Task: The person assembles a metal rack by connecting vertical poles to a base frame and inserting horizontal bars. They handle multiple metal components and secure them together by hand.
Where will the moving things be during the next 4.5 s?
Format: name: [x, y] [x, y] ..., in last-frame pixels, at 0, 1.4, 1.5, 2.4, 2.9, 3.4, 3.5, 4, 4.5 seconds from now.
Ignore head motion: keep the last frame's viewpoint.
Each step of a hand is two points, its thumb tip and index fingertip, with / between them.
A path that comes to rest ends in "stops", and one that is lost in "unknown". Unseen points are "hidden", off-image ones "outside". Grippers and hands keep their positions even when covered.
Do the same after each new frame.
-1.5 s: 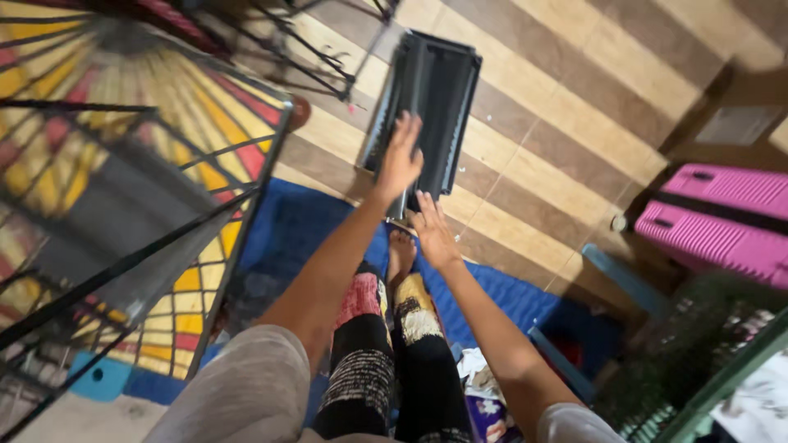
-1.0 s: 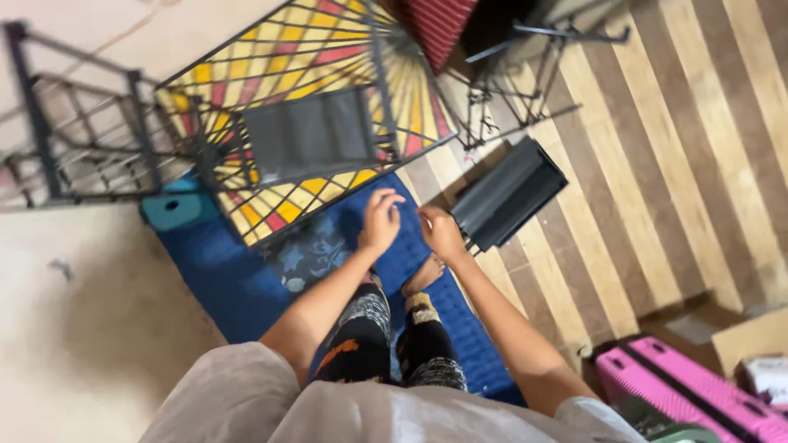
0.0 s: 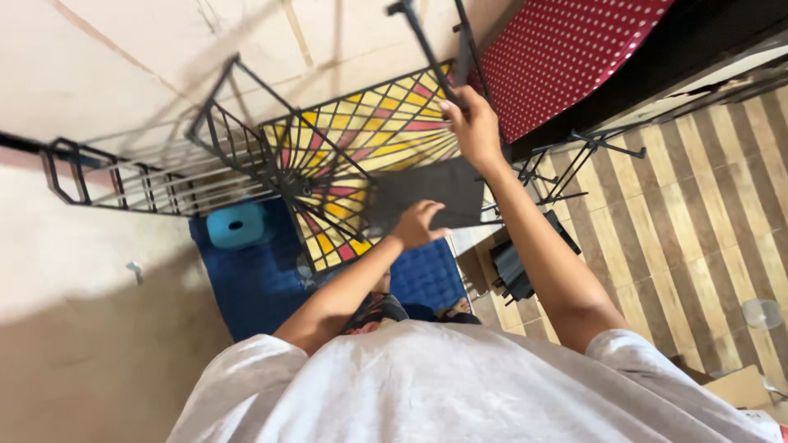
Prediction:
black metal rack frame: [412, 135] [379, 152] [384, 149] [371, 188] [377, 164] [370, 171] [375, 168] [392, 179] [389, 208]
dark gray fabric shelf: [428, 194] [528, 197] [527, 191] [523, 162] [510, 167] [483, 215] [484, 220] [512, 231] [521, 239]
left hand: [448, 234]/[442, 206] [449, 135]/[466, 126] [459, 138]/[475, 140] [478, 172]/[449, 184] [455, 190]/[441, 178] [427, 221]/[421, 212] [415, 232]/[407, 226] [364, 288]/[395, 240] [461, 157]/[461, 135]
right hand: [445, 107]/[450, 100] [483, 159]/[484, 149] [479, 153]/[480, 150] [462, 178]/[466, 172] [449, 191]/[469, 176] [479, 111]/[486, 93] [473, 99]/[469, 92] [450, 125]/[451, 118] [456, 155]/[454, 147]

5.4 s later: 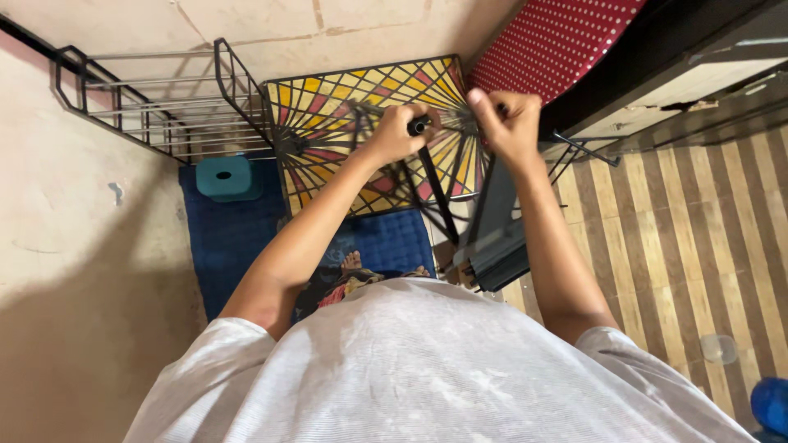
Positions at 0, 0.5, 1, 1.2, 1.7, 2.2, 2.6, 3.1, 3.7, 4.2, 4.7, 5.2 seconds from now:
black metal rack frame: [412, 172] [437, 169] [448, 172] [452, 161] [448, 166] [424, 159] [394, 152] [421, 118] [425, 127] [440, 144] [431, 151] [431, 143]
dark gray fabric shelf: [496, 209] [536, 211] [584, 202] [604, 178] [612, 167] [627, 177] [555, 121] [574, 99] [558, 117] [576, 131] [569, 142] [567, 130]
thin black metal rod: hidden hidden hidden hidden hidden hidden hidden [617, 183] [583, 179] [601, 182] [588, 185] [583, 196]
thin black metal rod: hidden hidden hidden hidden hidden hidden hidden [582, 80] [571, 76] [581, 97] [575, 109] [578, 101]
left hand: [434, 135]/[435, 127] [473, 136]/[490, 108] [510, 121]/[528, 100] [511, 136]/[518, 106] [500, 142]/[496, 106] [451, 102]/[435, 105] [404, 78]/[393, 96] [449, 92]/[443, 93] [451, 104]/[448, 91] [485, 100]/[484, 98] [486, 116]/[475, 117] [487, 124]/[480, 117]
right hand: [474, 93]/[489, 124] [512, 100]/[528, 130] [562, 132]/[569, 154] [566, 154]/[581, 158] [535, 241]/[547, 232] [705, 186]/[655, 202] [652, 171]/[642, 169] [514, 98]/[532, 67] [466, 89]/[472, 83] [488, 89]/[496, 91] [489, 114]/[496, 116] [485, 129]/[491, 119]

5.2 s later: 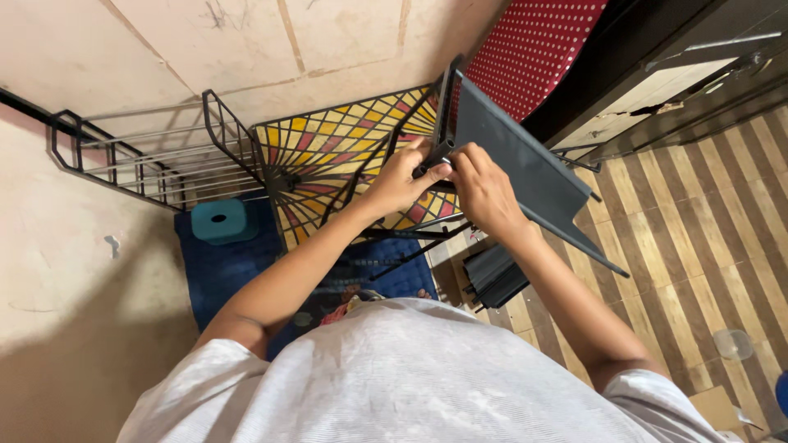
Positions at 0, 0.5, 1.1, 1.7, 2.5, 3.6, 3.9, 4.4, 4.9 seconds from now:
black metal rack frame: [400, 191] [403, 194] [430, 192] [417, 174] [351, 139] [322, 147] [339, 152] [441, 178] [486, 159]
dark gray fabric shelf: [523, 166] [540, 203] [554, 219] [561, 188] [547, 135] [557, 213] [561, 222] [487, 236] [479, 258]
thin black metal rod: [548, 225] hidden hidden [551, 246] [450, 164] [414, 158] [425, 153] [548, 184] [604, 193]
thin black metal rod: [529, 138] [562, 167] [576, 180] [577, 137] [454, 51] [399, 75] [406, 73] [527, 108] [579, 113]
left hand: [449, 168]/[443, 160] [443, 192]/[433, 198] [438, 196]/[429, 204] [425, 151]/[418, 166] [315, 120]/[316, 132] [293, 118]/[293, 130] [334, 127]/[326, 143] [433, 151]/[429, 158] [479, 159]/[471, 167]
right hand: [448, 173]/[452, 163] [437, 215]/[450, 215] [436, 222]/[450, 221] [432, 186]/[446, 167] [550, 177]/[544, 167] [579, 244]/[581, 232] [589, 230]/[594, 230] [512, 256]/[509, 249] [501, 238]/[486, 226]

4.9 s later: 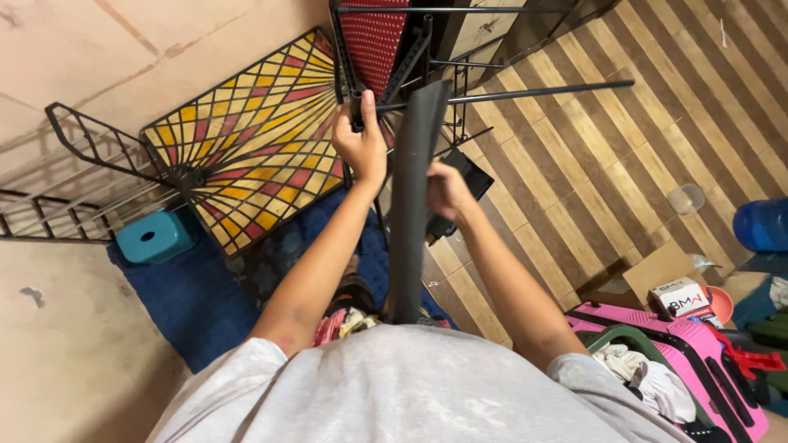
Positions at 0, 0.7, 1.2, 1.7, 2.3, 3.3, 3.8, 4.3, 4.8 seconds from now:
black metal rack frame: [376, 92] [380, 110] [416, 101] [394, 120] [311, 181] [267, 195] [271, 188] [274, 182] [276, 188]
dark gray fabric shelf: [412, 197] [480, 222] [483, 218] [463, 206] stops
thin black metal rod: [505, 95] [433, 74] [455, 67] [452, 74] [457, 181] [457, 122] [404, 189] [426, 204] [426, 195]
thin black metal rod: [456, 10] [330, 2] [410, 9] [360, 16] [391, 63] [411, 105] [406, 135] [401, 159] [397, 158]
left hand: [366, 95]/[365, 105] [359, 108]/[360, 122] [389, 102]/[392, 119] [374, 126]/[377, 140] [320, 201]/[322, 215] [242, 240]/[244, 248] [219, 235]/[221, 232] [251, 216]/[210, 210] [263, 248]/[234, 205]
right hand: [425, 171]/[409, 163] [510, 210]/[522, 205] [505, 205]/[511, 208] [490, 162]/[501, 151] [339, 220]/[331, 204] [277, 95]/[294, 80] [313, 102]/[333, 120] [317, 131]/[322, 108] [323, 139]/[319, 115]

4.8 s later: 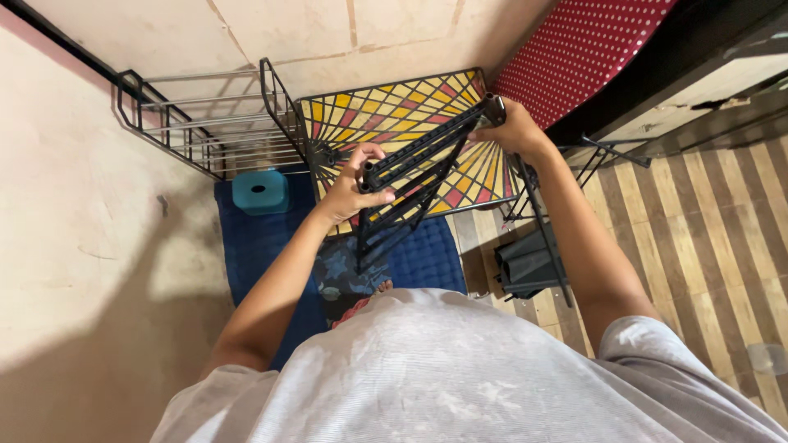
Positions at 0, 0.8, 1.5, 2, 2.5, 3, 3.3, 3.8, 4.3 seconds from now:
black metal rack frame: [419, 160] [412, 199] [397, 220] [385, 233] [467, 252] [563, 306] [591, 292] [603, 271] [612, 268]
thin black metal rod: [542, 221] [586, 231] [506, 227] [494, 203] [558, 269] [589, 348] [608, 332] [579, 315] [572, 307]
thin black metal rod: [529, 178] [549, 193] [499, 221] [498, 206] [560, 273] [590, 352] [609, 336] [580, 319] [573, 310]
left hand: [393, 202]/[386, 157] [444, 155]/[447, 172] [402, 176]/[409, 185] [408, 207]/[403, 214] [500, 239]/[484, 241] [605, 300]/[591, 298] [622, 282]/[610, 283] [623, 271]/[613, 272] [628, 265]/[618, 267]
right hand: [471, 137]/[477, 117] [458, 147]/[459, 135] [428, 166]/[438, 184] [461, 156]/[460, 158] [555, 251]/[554, 251] [595, 345]/[597, 343] [617, 335]/[618, 335] [588, 306]/[589, 304] [546, 299]/[558, 292]

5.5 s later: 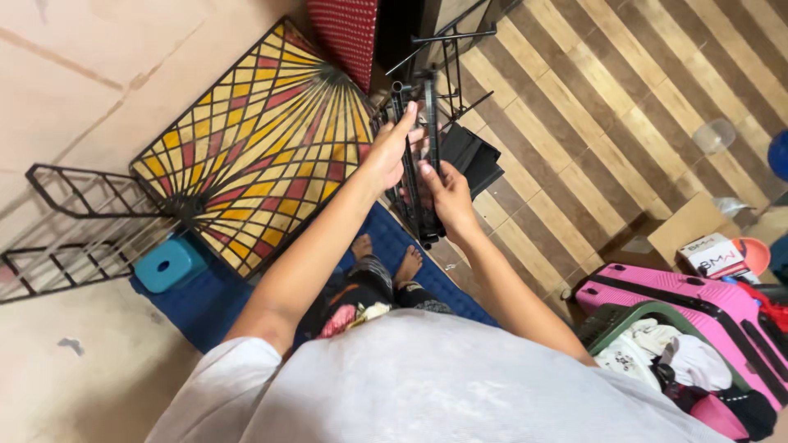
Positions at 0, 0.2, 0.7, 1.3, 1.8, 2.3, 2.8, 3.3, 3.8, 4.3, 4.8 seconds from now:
black metal rack frame: [416, 160] [392, 169] [387, 169] [378, 163] [399, 143] [393, 143] [413, 159] [417, 155] [431, 165] [447, 161] [479, 176]
left hand: [411, 105]/[427, 112] [387, 107]/[411, 114] [331, 115]/[356, 128] [344, 167]/[356, 162] [317, 199]/[322, 169] [287, 130]/[301, 114] [346, 199]/[355, 191] [364, 194]/[363, 212] [371, 191]/[382, 205] [392, 205]/[406, 216] [416, 253]/[434, 211]
right hand: [424, 164]/[415, 166] [407, 173]/[401, 170] [384, 175]/[394, 176] [398, 257]/[393, 227] [443, 174]/[445, 166] [429, 194]/[430, 178] [456, 175]/[459, 170] [423, 180]/[424, 174] [439, 181]/[438, 166] [451, 175]/[456, 167] [441, 185]/[454, 176]

